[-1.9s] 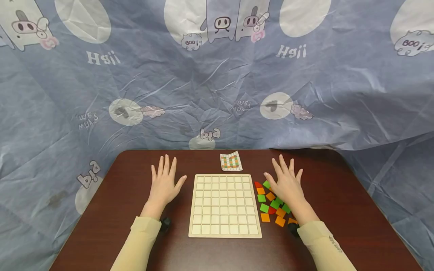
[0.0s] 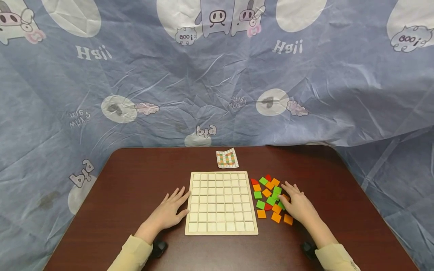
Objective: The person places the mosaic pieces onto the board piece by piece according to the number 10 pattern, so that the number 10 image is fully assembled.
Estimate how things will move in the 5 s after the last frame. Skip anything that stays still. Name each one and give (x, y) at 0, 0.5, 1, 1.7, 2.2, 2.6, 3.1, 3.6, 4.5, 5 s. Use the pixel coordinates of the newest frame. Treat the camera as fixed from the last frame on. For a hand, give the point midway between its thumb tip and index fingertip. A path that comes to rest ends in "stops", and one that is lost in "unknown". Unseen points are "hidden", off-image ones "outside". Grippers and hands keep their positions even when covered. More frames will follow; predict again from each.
orange square tile: hidden (285, 198) (285, 198) (285, 197) (285, 197) (276, 186) (240, 184) (212, 183) (196, 183) (195, 183)
right hand: (285, 192) (289, 198) (289, 199) (289, 197) (289, 198) (278, 190) (243, 183) (217, 181) (201, 181) (201, 183)

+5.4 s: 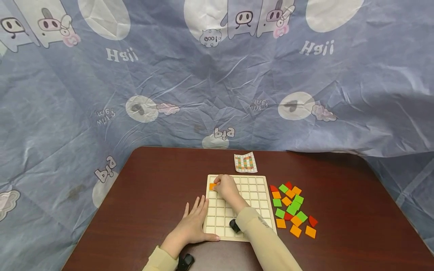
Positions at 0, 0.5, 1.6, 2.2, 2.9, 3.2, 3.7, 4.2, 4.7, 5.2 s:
orange square tile: (296, 190) (296, 190) (296, 190) (297, 190) (295, 185) (282, 178) (246, 179) (226, 181) (221, 186) (221, 186)
right hand: (218, 187) (234, 180) (305, 191) (301, 191) (299, 187) (285, 179) (250, 181) (230, 182) (226, 186) (226, 186)

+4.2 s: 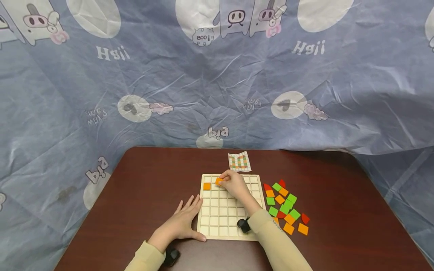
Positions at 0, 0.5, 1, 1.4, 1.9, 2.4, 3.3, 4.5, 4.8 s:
green square tile: (292, 198) (292, 198) (292, 198) (292, 198) (292, 198) (292, 198) (293, 198) (293, 191) (273, 184)
right hand: (224, 182) (220, 185) (220, 185) (229, 178) (284, 179) (306, 195) (298, 198) (296, 194) (278, 184)

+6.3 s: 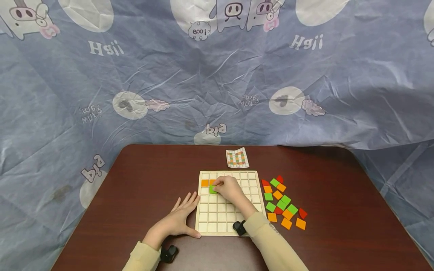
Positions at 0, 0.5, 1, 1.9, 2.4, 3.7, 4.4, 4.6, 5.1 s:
green square tile: (285, 199) (285, 199) (285, 199) (285, 199) (285, 199) (287, 200) (286, 185) (277, 179) (251, 175)
right hand: (217, 188) (217, 189) (217, 190) (255, 178) (290, 191) (290, 201) (289, 187) (280, 180) (256, 175)

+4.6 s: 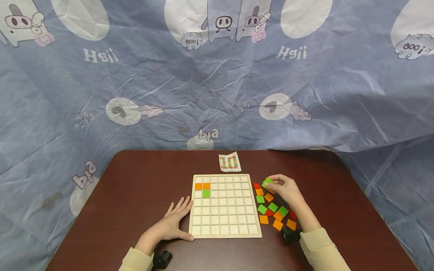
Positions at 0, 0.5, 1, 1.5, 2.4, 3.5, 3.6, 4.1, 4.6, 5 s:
green square tile: (268, 181) (243, 178) (219, 187) (207, 198) stops
right hand: (271, 182) (247, 177) (224, 186) (211, 196) (212, 201) (267, 179) (272, 181) (276, 189) stops

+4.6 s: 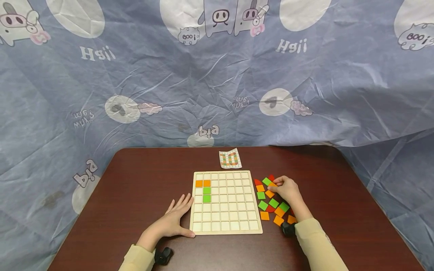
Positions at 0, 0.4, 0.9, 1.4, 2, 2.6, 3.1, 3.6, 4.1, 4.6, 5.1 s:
orange square tile: (272, 186) (272, 186) (271, 186) (273, 185) (240, 184) (216, 197) (208, 204) stops
right hand: (277, 186) (278, 187) (277, 188) (276, 186) (243, 184) (219, 197) (210, 204) (209, 207) (210, 206) (232, 189) (267, 180)

